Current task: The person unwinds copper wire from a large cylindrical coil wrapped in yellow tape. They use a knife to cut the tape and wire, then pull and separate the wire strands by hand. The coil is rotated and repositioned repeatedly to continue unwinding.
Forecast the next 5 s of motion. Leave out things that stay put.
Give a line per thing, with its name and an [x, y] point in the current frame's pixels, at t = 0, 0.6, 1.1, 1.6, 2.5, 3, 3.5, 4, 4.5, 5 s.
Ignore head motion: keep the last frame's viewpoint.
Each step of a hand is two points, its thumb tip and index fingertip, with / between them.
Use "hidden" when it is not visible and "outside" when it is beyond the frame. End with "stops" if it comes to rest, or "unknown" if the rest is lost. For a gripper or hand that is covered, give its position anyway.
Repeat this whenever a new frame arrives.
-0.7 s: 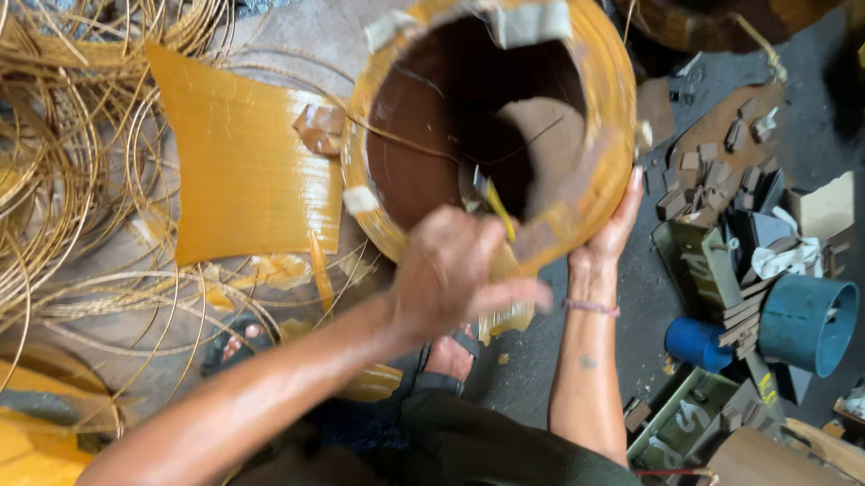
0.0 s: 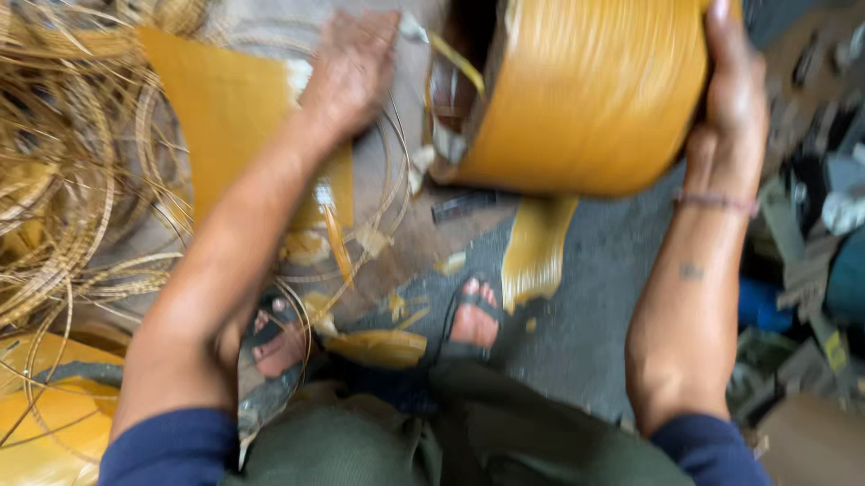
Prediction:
large yellow cylindrical wire coil: [574, 92] [529, 76] [529, 76] [529, 76] [460, 154] [439, 193] [504, 197] [509, 193] [504, 202] [517, 199]
knife with dark handle: [473, 204] [437, 210] hidden hidden [535, 445] [544, 460] [718, 275] [730, 204] [643, 112] [565, 178]
left hand: [404, 64]/[409, 33] [211, 146]/[206, 108] [312, 159]/[317, 133] [324, 372]/[333, 340] [422, 264]/[411, 173] [380, 337]/[386, 270] [439, 316]/[445, 260] [472, 332]/[458, 271] [443, 347]/[449, 283] [495, 323]/[477, 265]
right hand: [715, 28]/[704, 24] [413, 235]/[439, 209] [410, 263]/[433, 261] [402, 291]/[431, 266] outside/[526, 475] outside/[537, 464] [675, 354]/[719, 284] [682, 261]/[712, 222] [624, 82]/[612, 102] [545, 210]/[583, 212]

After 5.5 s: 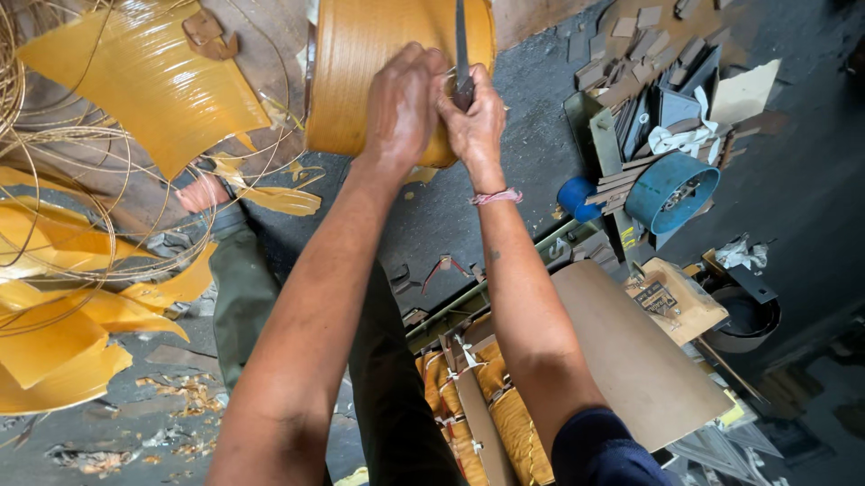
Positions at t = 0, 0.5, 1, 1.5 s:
large yellow cylindrical wire coil: [399, 74] [397, 74] [393, 70] [353, 56]
knife with dark handle: [461, 57] [459, 55] [459, 47] [465, 119]
left hand: [437, 82]/[436, 63] [427, 67]/[423, 72] [270, 164]/[261, 183] [143, 404]/[126, 423]
right hand: [441, 90]/[459, 87] [417, 80]/[452, 79] [421, 65]/[453, 78] [438, 136]/[459, 141]

